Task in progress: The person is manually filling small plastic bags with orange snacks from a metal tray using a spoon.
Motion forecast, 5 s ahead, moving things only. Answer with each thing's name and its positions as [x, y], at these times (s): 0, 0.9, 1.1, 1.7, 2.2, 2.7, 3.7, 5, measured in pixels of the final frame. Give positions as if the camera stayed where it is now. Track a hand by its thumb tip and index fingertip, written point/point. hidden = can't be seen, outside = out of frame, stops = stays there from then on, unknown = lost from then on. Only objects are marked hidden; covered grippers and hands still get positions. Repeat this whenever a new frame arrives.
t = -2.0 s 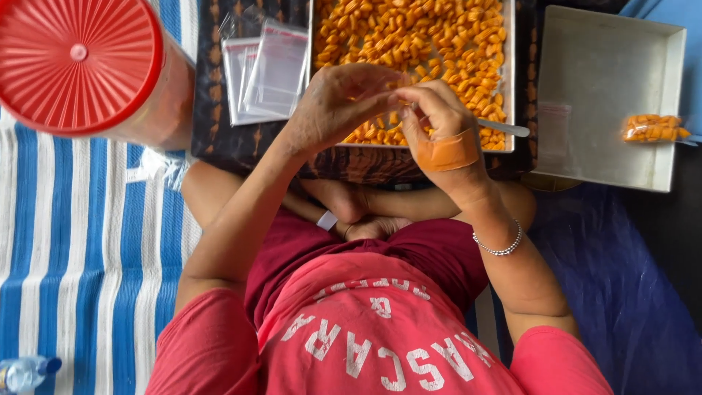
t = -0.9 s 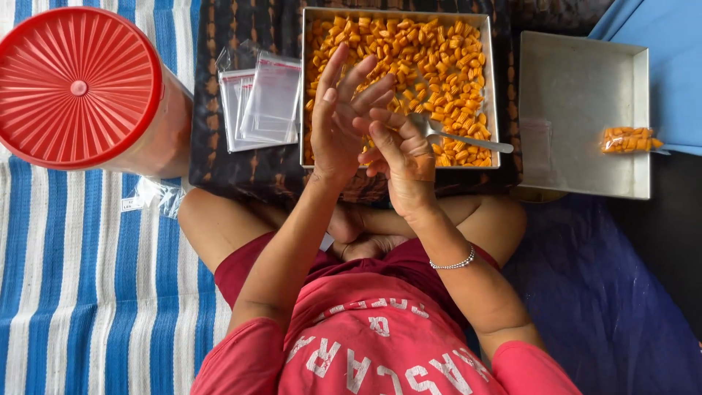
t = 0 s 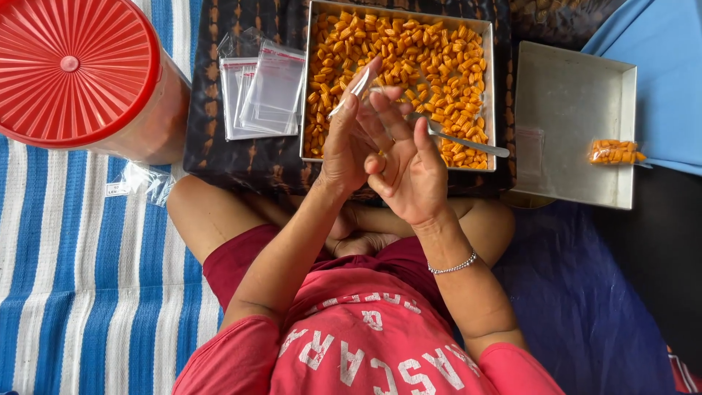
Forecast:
metal spoon: [456, 139] [456, 139] [462, 131] [508, 37] [461, 97] [483, 85] [452, 41] [532, 73]
small clear plastic bag: [362, 99] [346, 107] [344, 101] [315, 99] [318, 95] [357, 85] [391, 81] [462, 107]
left hand: [350, 98]/[375, 61] [311, 76]/[323, 57] [309, 71]/[321, 51] [286, 70]/[292, 45] [288, 62]/[292, 40] [330, 56]/[335, 36] [355, 72]/[362, 52] [440, 121]/[444, 78]
right hand: [426, 119]/[378, 96] [467, 140]/[471, 120] [484, 151]/[486, 140] [511, 74]/[506, 54] [462, 121]/[460, 110] [501, 108]/[493, 100] [450, 36]/[440, 30] [566, 71]/[555, 56]

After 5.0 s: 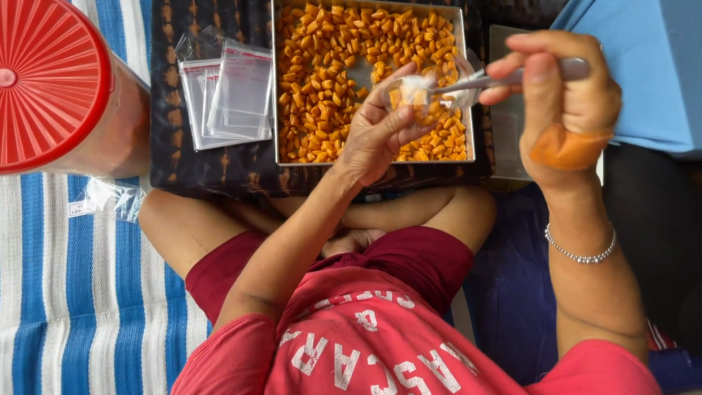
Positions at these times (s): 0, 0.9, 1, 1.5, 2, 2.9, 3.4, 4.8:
metal spoon: [494, 80] [489, 109] [483, 107] [558, 81] [455, 102] [483, 68] [461, 59] [473, 90]
small clear plastic bag: [430, 97] [408, 108] [401, 103] [380, 99] [368, 88] [357, 98] [374, 94] [361, 81]
left hand: [409, 112]/[410, 66] [402, 122]/[393, 78] [394, 117]/[394, 76] [374, 117]/[369, 75] [332, 95]/[348, 65] [315, 87]/[344, 77] [338, 80]/[368, 76] [358, 98]/[350, 56]
right hand: [532, 58]/[520, 42] [561, 101]/[551, 81] [544, 108]/[539, 87] [646, 110]/[645, 77] [494, 99]/[486, 89] [556, 52]/[541, 38] [515, 36]/[492, 23] [520, 79]/[508, 67]

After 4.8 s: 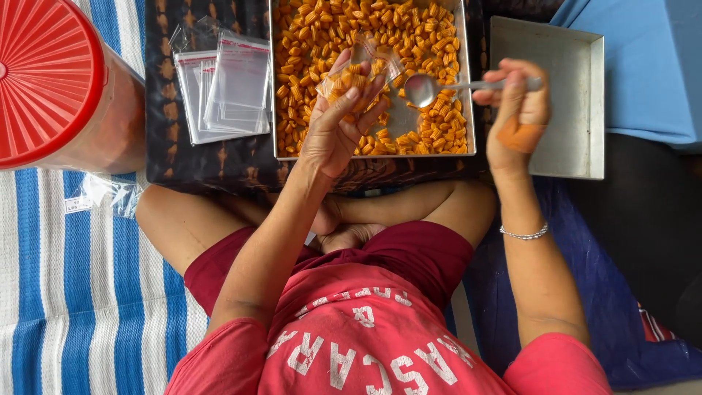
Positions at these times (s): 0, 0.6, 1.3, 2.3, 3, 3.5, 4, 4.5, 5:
metal spoon: [469, 86] [418, 111] [467, 67] [473, 54] [463, 70] [494, 62] [456, 138] [464, 130] [464, 130]
small clear plastic bag: [358, 77] [352, 82] [361, 95] [365, 91] [365, 93] [358, 83] [351, 75] [389, 74] [387, 83]
left hand: [354, 94]/[346, 52] [311, 74]/[337, 52] [327, 84]/[355, 68] [345, 95]/[354, 66] [361, 100]/[362, 66] [350, 98]/[357, 75] [345, 94]/[339, 77] [377, 100]/[369, 74] [395, 106]/[402, 67]
right hand: [517, 75]/[505, 63] [457, 98]/[447, 90] [532, 50]/[516, 35] [533, 57]/[522, 37] [521, 81]/[513, 60] [573, 82]/[567, 56] [496, 134]/[503, 129] [385, 126]/[395, 84] [394, 128]/[406, 89]

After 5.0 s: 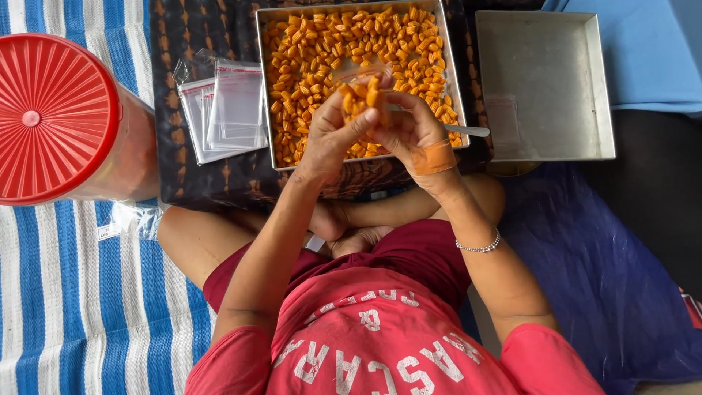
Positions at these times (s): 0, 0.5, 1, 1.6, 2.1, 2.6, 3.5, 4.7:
metal spoon: [443, 127] [428, 124] [422, 107] [404, 98] [383, 93] [388, 95] [389, 103] [428, 115]
small clear plastic bag: [363, 95] [337, 91] [338, 94] [319, 100] [345, 118] [348, 122] [349, 117] [346, 107]
left hand: [373, 116]/[375, 79] [345, 104]/[351, 71] [355, 118]/[349, 75] [336, 125]/[327, 81] [360, 141]/[358, 110] [361, 141]/[359, 104] [361, 134]/[359, 96] [340, 103]/[352, 81]
right hand: [376, 136]/[383, 98] [449, 133]/[450, 118] [447, 113]/[439, 108] [430, 104]/[424, 95] [417, 98]/[408, 90] [423, 95]/[413, 93] [423, 100]/[416, 97] [451, 124]/[446, 116]

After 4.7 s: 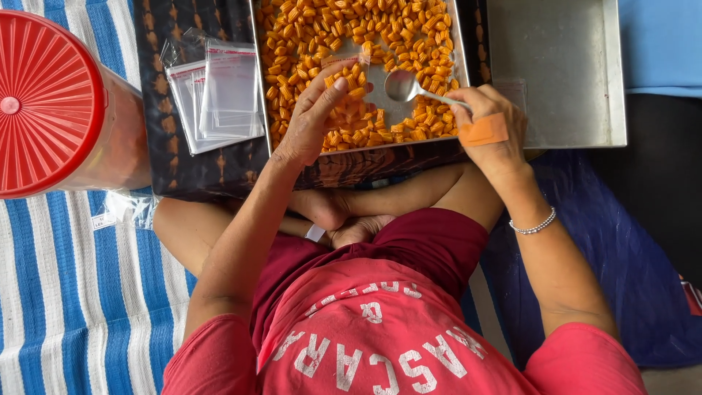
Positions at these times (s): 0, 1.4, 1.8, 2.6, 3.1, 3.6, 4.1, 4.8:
metal spoon: [435, 97] [437, 118] stops
small clear plastic bag: [348, 88] [413, 88] [426, 85] [648, 59] [618, 80] [593, 79] [584, 86] [597, 118]
small clear plastic bag: hidden hidden hidden hidden hidden [215, 89] [221, 88] [230, 80]
left hand: [341, 84]/[354, 59] [388, 75]/[394, 41] [388, 58]/[405, 48] [308, 79]/[310, 45] [204, 122]/[194, 98] [202, 107]/[189, 108] [223, 88]/[216, 91] [234, 86]/[231, 86]
right hand: [460, 105]/[454, 97] [384, 125]/[392, 91] [389, 127]/[398, 88] [598, 73]/[616, 65] [593, 85]/[605, 80] [610, 83]/[618, 86] [605, 69]/[620, 60] [546, 61]/[562, 39]

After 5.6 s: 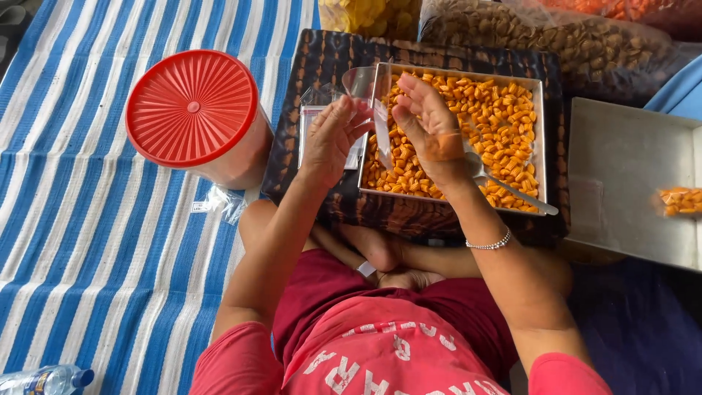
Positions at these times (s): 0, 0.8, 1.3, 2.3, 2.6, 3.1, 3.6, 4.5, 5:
small clear plastic bag: [366, 97] [278, 88] [342, 116] [388, 137] [404, 151] [408, 155] [420, 159] [407, 157] [401, 159]
left hand: [340, 99]/[353, 102] [247, 112]/[257, 109] [328, 131]/[338, 128] [394, 158]/[394, 142] [404, 172]/[398, 149] [412, 167]/[410, 162] [420, 157]/[418, 159] [392, 143]/[399, 113] [393, 145]/[399, 120]
right hand: [396, 108]/[403, 74] [332, 128]/[322, 124] [354, 128]/[358, 93] [404, 161]/[407, 144] [408, 172]/[410, 164] [407, 188]/[412, 189] [408, 181]/[414, 176] [416, 158]/[406, 161] [420, 164]/[402, 144]

